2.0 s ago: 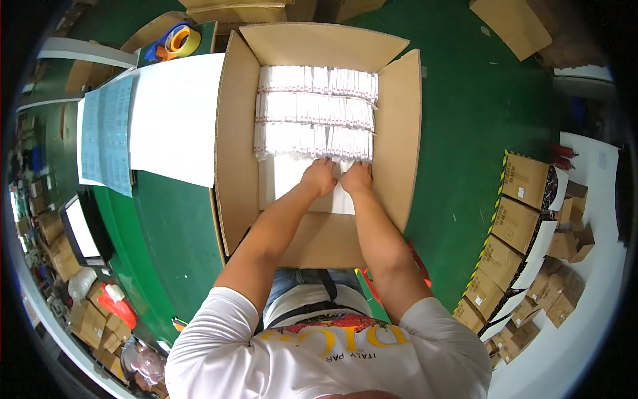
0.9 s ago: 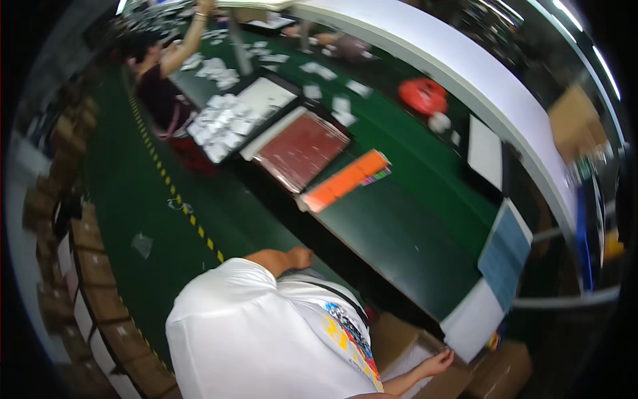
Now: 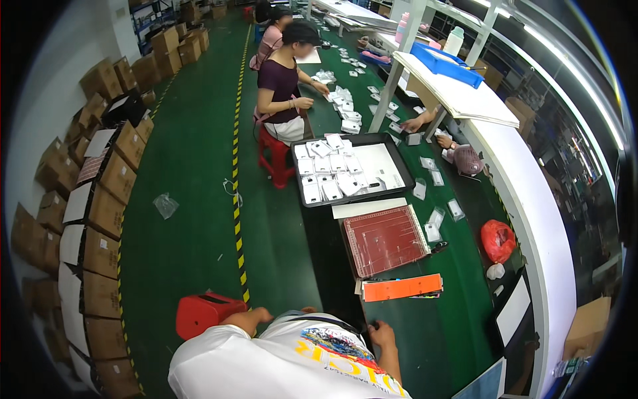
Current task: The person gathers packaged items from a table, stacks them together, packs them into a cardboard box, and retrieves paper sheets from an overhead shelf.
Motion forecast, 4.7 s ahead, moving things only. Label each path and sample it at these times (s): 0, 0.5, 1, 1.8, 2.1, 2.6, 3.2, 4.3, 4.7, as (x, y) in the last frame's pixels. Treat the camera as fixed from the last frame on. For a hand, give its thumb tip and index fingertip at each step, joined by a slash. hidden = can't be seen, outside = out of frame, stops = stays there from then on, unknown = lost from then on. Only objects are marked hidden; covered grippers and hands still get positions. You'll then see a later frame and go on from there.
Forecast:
stack of bagged white packets: (433, 232) (433, 232) (433, 232) (433, 232) (434, 233) (450, 247) (452, 239) (450, 204) (456, 219)
left hand: (277, 319)/(269, 317) (303, 311)/(296, 308) (301, 303)/(294, 301) (256, 289)/(255, 290) (276, 290)/(273, 288) (270, 300)/(265, 300) (278, 300)/(273, 298) (281, 310)/(275, 309) (284, 306)/(276, 303)
right hand: (369, 326)/(378, 321) (388, 311)/(381, 319) (391, 311)/(382, 317) (445, 266)/(448, 267) (427, 245)/(441, 235) (448, 255)/(447, 244) (443, 241)/(456, 245) (444, 211)/(457, 204) (452, 229)/(464, 215)

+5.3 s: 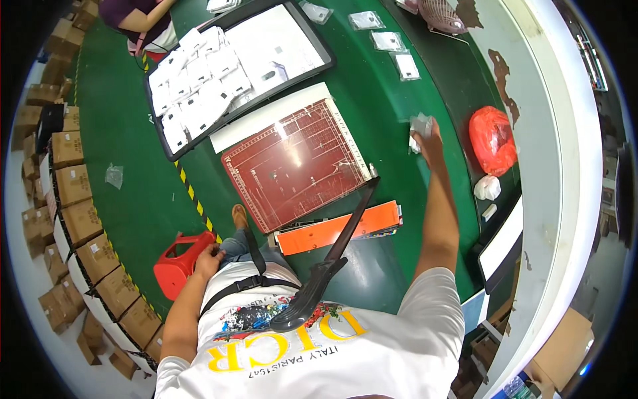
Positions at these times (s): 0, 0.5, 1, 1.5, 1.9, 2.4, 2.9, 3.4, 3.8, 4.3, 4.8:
orange cardboard strip: (339, 228) (339, 228) (339, 228) (339, 228) (339, 228) (339, 228) (339, 228) (339, 228) (346, 220) (366, 269) outside
stack of bagged white packets: (420, 130) (412, 117) (407, 69) (427, 134) (329, 280) (295, 310) (270, 299) (244, 249) (201, 230) (215, 239) (258, 264)
left hand: (223, 252)/(218, 246) (221, 255)/(216, 249) (226, 264)/(217, 258) (224, 251)/(219, 242) (278, 251)/(283, 250) (296, 306)/(320, 282) (274, 304)/(297, 283) (252, 235)/(267, 228) (204, 215)/(212, 214) (222, 224)/(226, 224) (269, 254)/(269, 253)
right hand: (412, 134)/(432, 116) (402, 120)/(427, 106) (404, 76)/(426, 59) (419, 132)/(439, 126) (310, 280)/(342, 257) (273, 303)/(323, 294) (251, 294)/(296, 277) (331, 240)/(354, 245) (337, 221)/(351, 232) (351, 271)/(350, 266) outside

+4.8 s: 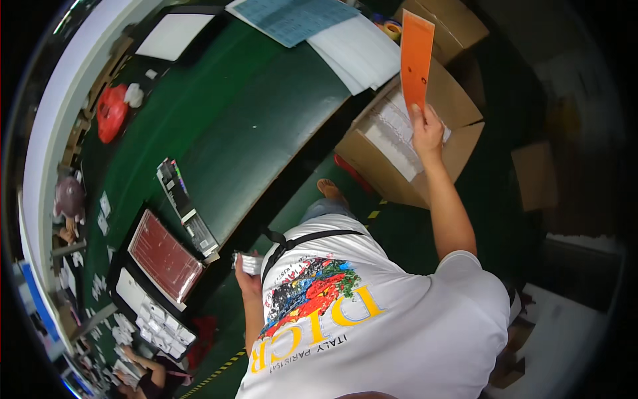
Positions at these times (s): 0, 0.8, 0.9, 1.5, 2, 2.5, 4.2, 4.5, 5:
orange cardboard strip: (416, 65) (402, 119) (400, 124) (394, 144) (394, 144) (394, 144) hidden hidden hidden
stack of bagged white packets: (249, 263) (289, 229) (290, 229) (294, 217) (302, 180) (291, 282) (314, 333) (305, 341) (277, 346)
stack of bagged white packets: (105, 204) (105, 204) (105, 204) (105, 204) (105, 204) (105, 204) (105, 204) (114, 192) (110, 207)
left hand: (239, 255)/(244, 253) (284, 218)/(285, 218) (285, 217)/(286, 218) (292, 204)/(291, 206) (299, 168)/(295, 167) (285, 276)/(280, 290) (310, 327)/(309, 331) (305, 334)/(301, 339) (274, 341)/(278, 346)
right hand: (418, 107)/(416, 103) (393, 162)/(393, 165) (395, 159)/(395, 163) (379, 169)/(382, 168) (377, 168)/(376, 171) (401, 90)/(396, 87) (118, 197)/(115, 187) (117, 179)/(114, 171) (110, 190)/(107, 190)

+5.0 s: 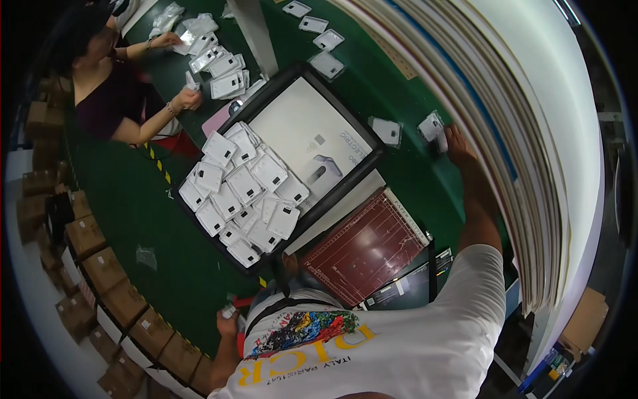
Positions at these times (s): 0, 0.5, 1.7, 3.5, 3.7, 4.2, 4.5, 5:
stack of bagged white packets: (230, 312) (234, 311) (241, 322) (239, 317) (234, 311) (266, 310) (319, 338) (388, 346)
stack of bagged white packets: (437, 135) (424, 131) (339, 71) (397, 88) (415, 96) (309, 315) (339, 347) (403, 354)
left hand: (238, 312)/(227, 308) (241, 311)/(230, 308) (248, 319)/(238, 318) (243, 312)/(233, 310) (236, 306)/(226, 300) (265, 317)/(267, 281) (325, 344)/(335, 316) (394, 345)/(404, 332)
right hand: (452, 140)/(452, 130) (431, 143)/(431, 125) (343, 80)/(354, 60) (384, 93)/(406, 90) (399, 97)/(410, 94) (306, 326)/(311, 290) (330, 352)/(342, 327) (405, 356)/(402, 342)

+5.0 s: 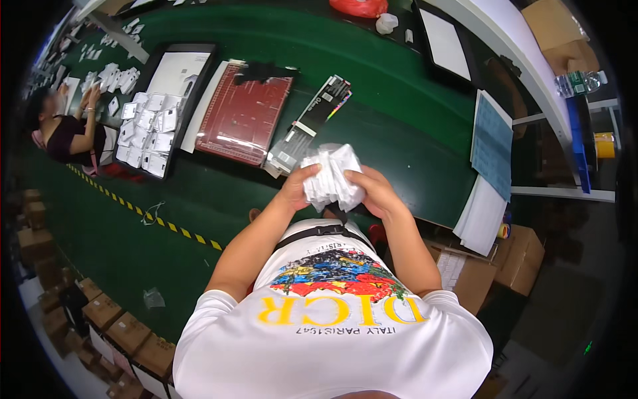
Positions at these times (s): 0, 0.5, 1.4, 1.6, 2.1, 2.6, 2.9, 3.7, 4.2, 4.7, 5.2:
stack of bagged white packets: (320, 178) (412, 193) (406, 166) (404, 166) (410, 172) (416, 184) (474, 258) (432, 268) (423, 247) (429, 251) (428, 253)
stack of bagged white packets: (344, 175) (424, 199) (411, 169) (412, 173) (411, 177) (408, 188) (465, 261) (426, 270) (416, 256) (421, 260) (421, 260)
left hand: (317, 166)/(335, 159) (409, 182)/(415, 173) (386, 189)/(399, 155) (387, 189)/(403, 155) (385, 184)/(414, 160) (385, 186)/(417, 171) (433, 242)/(464, 246) (412, 254)/(426, 262) (410, 238)/(400, 239) (421, 241)/(417, 249) (420, 242)/(413, 248)
right hand: (348, 175)/(339, 168) (422, 204)/(403, 191) (386, 181)/(418, 169) (398, 193)/(420, 165) (398, 193)/(413, 164) (390, 195)/(412, 172) (440, 259)/(464, 250) (405, 258)/(422, 267) (405, 250)/(399, 259) (407, 253)/(403, 262) (410, 257)/(404, 261)

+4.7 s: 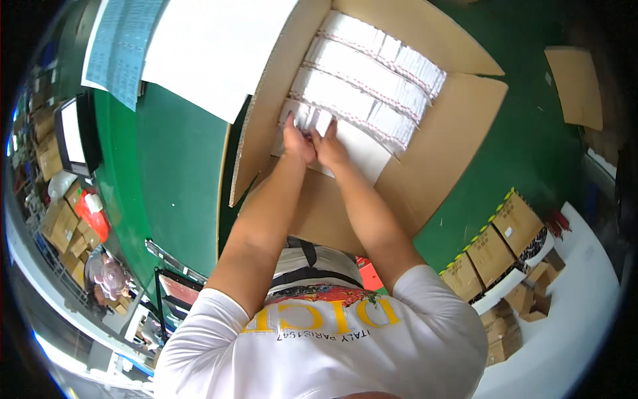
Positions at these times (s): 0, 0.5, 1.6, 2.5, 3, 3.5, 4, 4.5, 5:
stack of bagged white packets: (319, 122) (320, 123) (336, 132) hidden hidden hidden hidden hidden hidden
left hand: (291, 113)/(310, 112) (293, 116)/(308, 117) (340, 128)/(336, 136) (298, 258)/(299, 252) (233, 291)/(239, 285) (162, 371)/(161, 371) (146, 357)/(149, 358) (143, 372)/(144, 370) (146, 371)/(145, 367)
right hand: (311, 132)/(336, 122) (320, 128)/(335, 120) (343, 134)/(353, 142) (184, 203)/(186, 184) (190, 285)/(186, 279) (176, 281)/(172, 275) (207, 253)/(204, 243) (197, 281)/(193, 274) (179, 302)/(174, 294)

